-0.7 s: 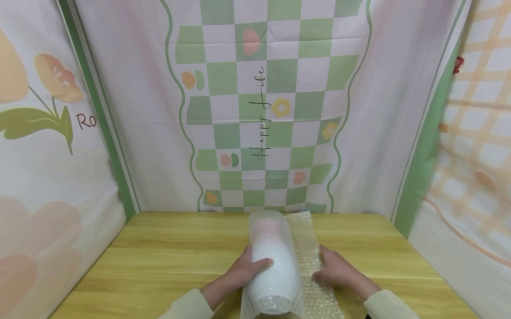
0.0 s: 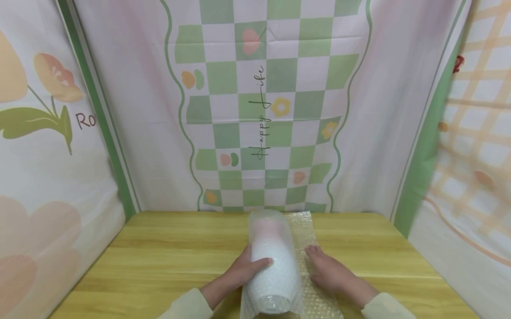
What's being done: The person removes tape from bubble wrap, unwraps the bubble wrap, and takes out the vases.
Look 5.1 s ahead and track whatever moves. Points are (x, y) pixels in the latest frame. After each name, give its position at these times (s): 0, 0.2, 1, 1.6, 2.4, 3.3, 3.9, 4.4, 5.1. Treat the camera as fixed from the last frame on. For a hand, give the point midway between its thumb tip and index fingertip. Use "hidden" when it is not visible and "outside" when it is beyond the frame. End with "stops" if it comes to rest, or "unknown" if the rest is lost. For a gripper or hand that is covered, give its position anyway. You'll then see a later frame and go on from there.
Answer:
left hand: (274, 249) (274, 249) (275, 249) (274, 249) (293, 243) (296, 254) (292, 250) (283, 245) (278, 248)
right hand: (321, 262) (320, 264) (314, 269) unknown

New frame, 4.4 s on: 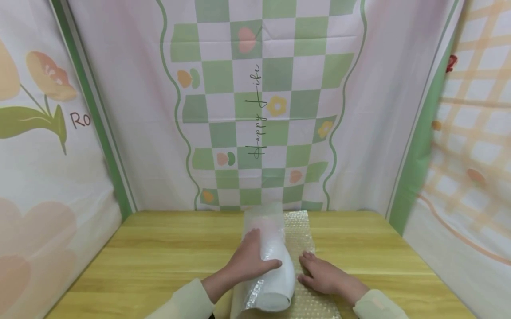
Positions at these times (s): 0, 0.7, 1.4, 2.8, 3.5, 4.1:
clear bubble wrap sheet: (278, 263) (275, 263) (274, 264) (273, 264) (270, 264) (264, 264)
left hand: (279, 243) (274, 246) (278, 248) (276, 246) (256, 247) (236, 248)

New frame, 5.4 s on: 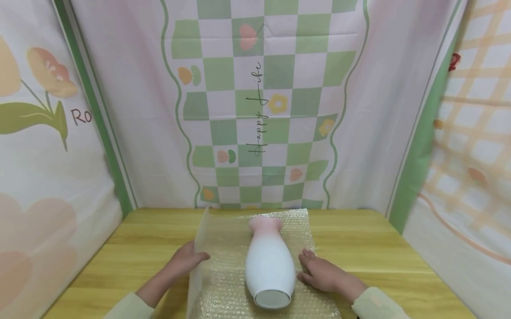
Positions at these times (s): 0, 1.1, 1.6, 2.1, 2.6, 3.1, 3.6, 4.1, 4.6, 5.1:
left hand: (216, 247) (191, 269) (188, 273) (186, 267) (194, 266) (200, 266) unknown

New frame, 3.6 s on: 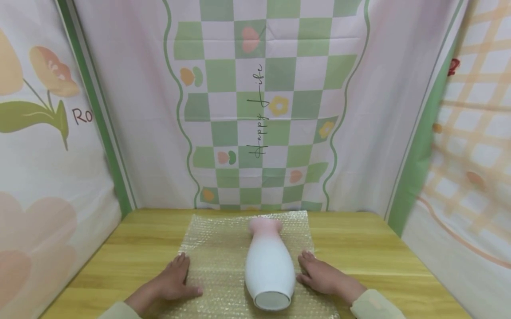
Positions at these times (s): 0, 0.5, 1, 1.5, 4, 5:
right hand: (309, 267) (309, 267) (310, 263) (306, 247) (273, 234) (271, 234)

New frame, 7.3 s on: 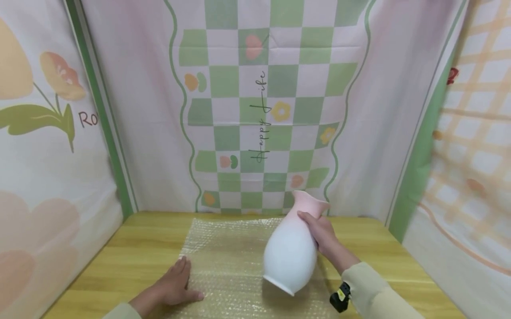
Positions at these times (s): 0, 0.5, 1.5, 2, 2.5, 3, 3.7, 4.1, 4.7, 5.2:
pink and white vase: (295, 244) (309, 236) (332, 232) (350, 229) (367, 230) (382, 229) (393, 231) (398, 233) stops
right hand: (313, 215) (333, 208) (352, 207) (367, 206) (380, 205) (394, 205) (402, 205) (405, 207) (407, 210) (410, 211)

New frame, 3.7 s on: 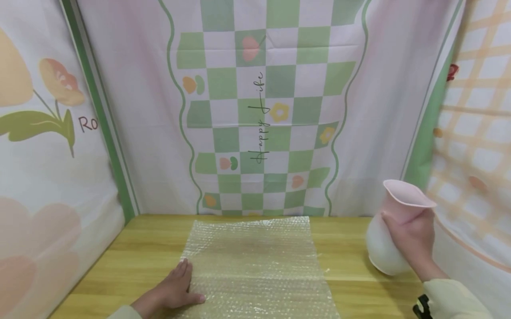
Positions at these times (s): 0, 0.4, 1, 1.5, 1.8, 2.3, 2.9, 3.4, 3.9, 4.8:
pink and white vase: (395, 231) (400, 233) (401, 234) (402, 236) (403, 236) stops
right hand: (404, 205) (407, 206) (408, 209) (412, 210) (413, 211) (418, 213) (416, 214) (416, 213) (423, 216) (437, 223)

